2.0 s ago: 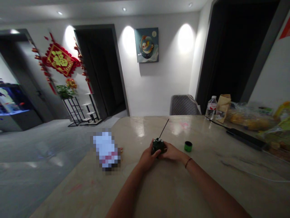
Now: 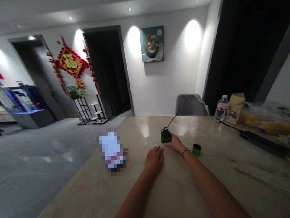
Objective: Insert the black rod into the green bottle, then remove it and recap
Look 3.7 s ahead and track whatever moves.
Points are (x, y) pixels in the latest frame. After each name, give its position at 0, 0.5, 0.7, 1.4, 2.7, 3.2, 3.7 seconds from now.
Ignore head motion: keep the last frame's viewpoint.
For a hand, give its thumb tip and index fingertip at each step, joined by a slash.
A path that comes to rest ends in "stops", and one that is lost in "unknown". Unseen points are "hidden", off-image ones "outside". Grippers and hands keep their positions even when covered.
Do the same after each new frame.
thin black rod: (171, 122) (171, 122) (172, 123) (171, 123) (163, 125) (162, 124) (161, 123)

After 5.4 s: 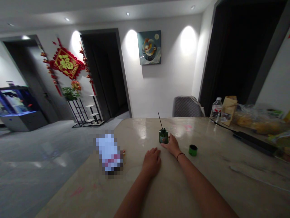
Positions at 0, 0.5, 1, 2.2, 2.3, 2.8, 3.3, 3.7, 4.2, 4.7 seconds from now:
left hand: (159, 158)/(160, 151) (152, 143)/(154, 140) (158, 143)/(159, 137) (162, 155)/(159, 148) (162, 156)/(160, 149) (159, 161)/(159, 153) (155, 163)/(159, 147) (161, 156)/(159, 164) (160, 155)/(160, 166) (156, 152)/(154, 148)
right hand: (162, 144)/(169, 133) (164, 141)/(167, 135) (163, 141)/(166, 135) (168, 157)/(168, 147) (169, 160)/(169, 149) (175, 169)/(173, 152) (177, 162)/(166, 146) (165, 133)/(166, 126) (162, 119)/(162, 120) (160, 127)/(161, 129)

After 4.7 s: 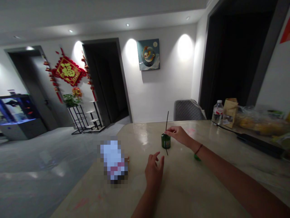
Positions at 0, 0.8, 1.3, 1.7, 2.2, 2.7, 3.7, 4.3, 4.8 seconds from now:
thin black rod: (166, 133) (157, 143) (157, 143) (158, 145) (155, 147) (158, 143) (181, 161) (179, 163) (179, 163)
shiny green cap: (197, 157) (197, 157) (197, 157) (197, 157) (197, 157) (197, 157) (197, 157) (192, 149) (187, 143)
short white wick stick: hidden hidden hidden hidden (165, 133) (171, 137) (182, 164) (174, 166) (174, 166)
left hand: (162, 157)/(160, 153) (160, 158)/(160, 160) (160, 158)/(160, 161) (160, 158)/(160, 162) (158, 156)/(159, 162) (160, 156)/(160, 160) (169, 166)/(169, 165) (168, 169)/(169, 168) (160, 166)/(160, 160)
right hand: (165, 131)/(165, 133) (169, 132)/(166, 132) (166, 132)/(167, 133) (165, 133)/(165, 133) (166, 131)/(165, 132) (176, 128)/(175, 128) (185, 155)/(184, 159) (198, 156)/(194, 151) (186, 140)/(190, 141)

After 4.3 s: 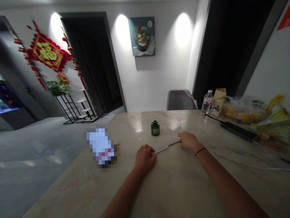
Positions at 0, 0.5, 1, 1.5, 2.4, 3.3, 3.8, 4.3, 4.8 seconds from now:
dark green glass bottle: (155, 128) (155, 128) (155, 128) (155, 128) (151, 140) (149, 144) (150, 143) (147, 143) (152, 143)
thin black rod: (168, 145) (168, 145) (168, 145) (168, 145) (168, 145) (168, 145) (161, 150) (174, 146) (173, 149)
shiny green cap: (174, 136) (172, 131) (158, 117) (155, 121) (149, 129) (148, 134) (148, 133) (146, 132) (152, 133)
short white wick stick: (161, 150) (161, 150) (161, 150) (161, 150) (161, 150) (161, 150) (155, 157) (169, 146) (169, 141)
left hand: (154, 154)/(155, 153) (146, 152)/(148, 147) (142, 148)/(142, 143) (141, 148)/(142, 143) (151, 147)/(143, 139) (152, 148)/(145, 139) (152, 148)/(146, 139) (150, 146)/(144, 139) (152, 150)/(147, 139)
right hand: (182, 142)/(179, 138) (172, 128)/(176, 129) (158, 117)/(159, 114) (156, 122)/(156, 117) (149, 137)/(149, 131) (156, 129)/(154, 127) (160, 159)/(157, 149) (176, 146)/(175, 147) (170, 145)/(171, 144)

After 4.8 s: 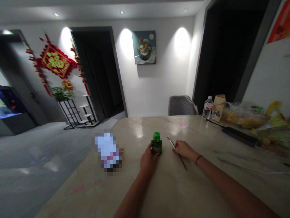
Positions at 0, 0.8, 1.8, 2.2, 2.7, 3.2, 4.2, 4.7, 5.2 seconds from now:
dark green glass bottle: (157, 147) (158, 140) (158, 140) (158, 140) (158, 140) (158, 140) (158, 140) (158, 140) (161, 150)
shiny green cap: (157, 137) (158, 130) (158, 130) (158, 130) (158, 130) (158, 130) (157, 129) (159, 129) (162, 137)
left hand: (157, 154)/(151, 143) (159, 154)/(156, 147) (157, 157)/(157, 165) (161, 157)/(157, 167) (157, 147)/(154, 161) (152, 147)/(155, 167) (149, 152)/(151, 152) (150, 148)/(151, 147) (168, 155)/(155, 143)
right hand: (174, 150)/(175, 149) (172, 148)/(172, 146) (174, 144)/(180, 154) (176, 147)/(176, 155) (176, 142)/(181, 153) (178, 141)/(184, 157) (155, 133)/(159, 127) (154, 131)/(159, 131) (157, 138)/(162, 139)

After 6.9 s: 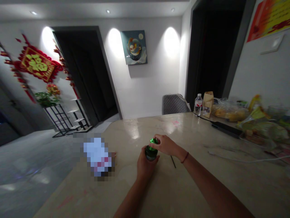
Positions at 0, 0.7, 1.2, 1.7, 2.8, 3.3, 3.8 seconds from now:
right hand: (150, 144)/(154, 144) (145, 148)/(151, 144) (148, 146)/(149, 142) (150, 148)/(149, 136) (153, 147)/(149, 137) (152, 146)/(149, 135) (153, 145)/(150, 139)

